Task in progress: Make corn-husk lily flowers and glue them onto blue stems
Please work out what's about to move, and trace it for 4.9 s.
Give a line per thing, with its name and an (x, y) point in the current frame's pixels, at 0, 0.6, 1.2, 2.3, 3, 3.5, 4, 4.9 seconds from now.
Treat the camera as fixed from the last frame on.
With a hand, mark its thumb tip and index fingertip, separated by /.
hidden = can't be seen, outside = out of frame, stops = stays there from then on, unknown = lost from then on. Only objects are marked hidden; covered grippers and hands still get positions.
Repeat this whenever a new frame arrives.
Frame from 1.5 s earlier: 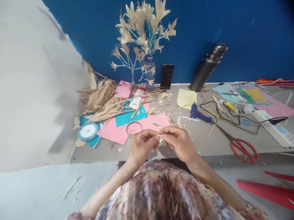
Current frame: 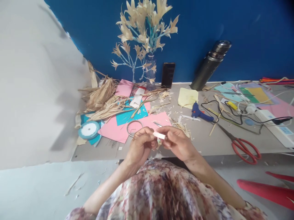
small white tape strip: (159, 135) (158, 136) (159, 139) (157, 137) (159, 140) (159, 141) (157, 140) (157, 137)
left hand: (155, 137)/(152, 139) (158, 138)/(157, 143) (159, 139)/(159, 145) (156, 139)/(157, 145) (159, 140)/(160, 146) (158, 141)/(159, 145) (157, 143)/(157, 143) (158, 138)/(158, 141)
right hand: (168, 132)/(158, 132) (162, 135)/(157, 139) (162, 138)/(158, 144) (162, 137)/(157, 142) (164, 138)/(162, 145) (161, 139)/(161, 144) (160, 137)/(161, 142) (160, 136)/(158, 140)

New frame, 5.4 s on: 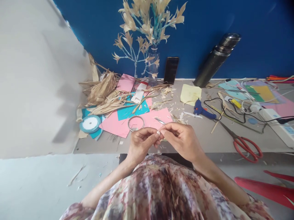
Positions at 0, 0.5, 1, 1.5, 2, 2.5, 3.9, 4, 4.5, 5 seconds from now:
left hand: (161, 134)/(160, 136) (160, 133)/(160, 136) (158, 132)/(158, 136) (157, 133)/(158, 136) (157, 133)/(158, 134) (159, 130)/(160, 135) (153, 133)/(158, 129) (153, 133)/(158, 129) (153, 132)/(159, 129) (154, 134)/(159, 131)
right hand: (162, 132)/(158, 135) (162, 132)/(158, 136) (160, 134)/(157, 137) (161, 134)/(158, 137) (160, 133)/(156, 135) (163, 130)/(158, 126) (159, 131)/(156, 133) (159, 130)/(157, 134) stops

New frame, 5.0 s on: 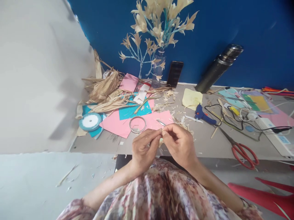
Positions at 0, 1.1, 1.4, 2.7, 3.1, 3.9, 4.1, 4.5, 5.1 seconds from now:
small white tape strip: (162, 132) (161, 133) (159, 134) (160, 132) (167, 131) (173, 131) (172, 132) (172, 134) (171, 129)
left hand: (159, 136)/(165, 133) (158, 137)/(163, 133) (158, 135)/(158, 135) (160, 130)/(157, 135) (167, 130)/(165, 133) (174, 131)/(173, 134) (173, 131)/(172, 135) (172, 134)/(172, 138) (167, 128)/(167, 132)
right hand: (165, 132)/(163, 137) (163, 133)/(163, 137) (163, 135)/(162, 139) (165, 134)/(165, 138) (172, 132)/(170, 136) (181, 130)/(168, 132) (180, 132)/(170, 135) (175, 133)/(172, 138) (179, 129)/(175, 133)

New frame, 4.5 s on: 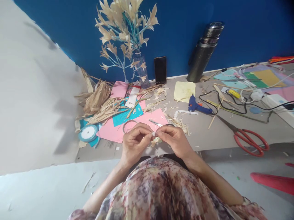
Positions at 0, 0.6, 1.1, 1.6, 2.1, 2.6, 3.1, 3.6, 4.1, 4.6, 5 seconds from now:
small white tape strip: (154, 134) (155, 129) (150, 126) (149, 126) (149, 125) (153, 127) (160, 127) (157, 128) (156, 130) (156, 131) (157, 128)
left hand: (153, 134)/(153, 138) (150, 128)/(150, 132) (147, 125)/(147, 129) (145, 125)/(144, 131) (145, 125)/(144, 131) (148, 125)/(147, 131) (150, 131)/(153, 133) (158, 127)/(161, 125) (157, 132)/(155, 132) (157, 130)/(154, 134) (158, 127)/(151, 133)
right hand: (157, 133)/(156, 138) (163, 127)/(160, 132) (157, 127)/(155, 127) (154, 125)/(155, 131) (158, 123)/(158, 127) (163, 124)/(163, 128) (165, 125)/(167, 128) (161, 125)/(162, 131) (159, 129)/(159, 132) (158, 129)/(159, 133) (160, 127)/(161, 131)

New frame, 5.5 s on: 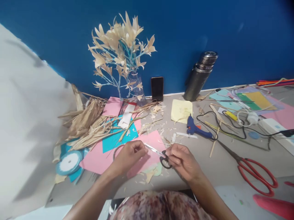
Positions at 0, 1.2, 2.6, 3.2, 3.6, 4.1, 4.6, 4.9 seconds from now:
small white tape strip: (165, 153) (175, 154) (149, 185) (147, 182) hidden hidden hidden hidden
corn-husk lily flower: hidden (140, 134) (134, 175) (140, 171) (145, 173) (137, 185) (141, 186) (152, 170)
left hand: (148, 150)/(145, 156) (141, 137)/(137, 139) (138, 187)/(142, 182) (143, 184)/(146, 183) (145, 179)/(146, 176) (144, 181)/(138, 176) (149, 186)/(143, 181) (156, 179)/(152, 170)
right hand: (171, 151)/(174, 156) (181, 154)/(182, 159) (156, 183)/(150, 193) (151, 182)/(147, 191) (152, 183)/(148, 192) (148, 188)/(141, 198) (152, 192)/(144, 204) (161, 175)/(159, 180)

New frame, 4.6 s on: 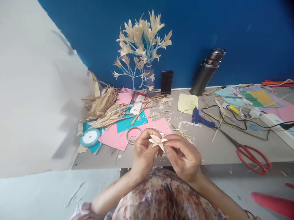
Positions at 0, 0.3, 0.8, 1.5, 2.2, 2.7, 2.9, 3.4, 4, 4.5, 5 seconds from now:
corn-husk lily flower: (158, 142) (166, 135) (167, 141) (162, 135) (167, 133) (176, 126) (178, 125) (165, 135) (161, 132) (173, 131) (168, 134)
left hand: (162, 145)/(158, 141) (169, 139)/(165, 136) (169, 143)/(167, 142) (165, 139)/(157, 141) (164, 137)/(168, 138) (171, 147)/(181, 134) (174, 151)/(184, 145) (166, 139)/(164, 142) (160, 134)/(159, 139) (162, 142)/(172, 137) (163, 137)/(163, 135)
right hand: (167, 145)/(163, 148) (172, 138)/(170, 142) (173, 144)/(173, 148) (169, 142)/(166, 144) (170, 141)/(168, 138) (176, 130)/(175, 133) (177, 130)/(175, 134) (168, 138)/(168, 142) (165, 139)/(161, 138) (171, 135)/(168, 136) (169, 138)/(164, 139)

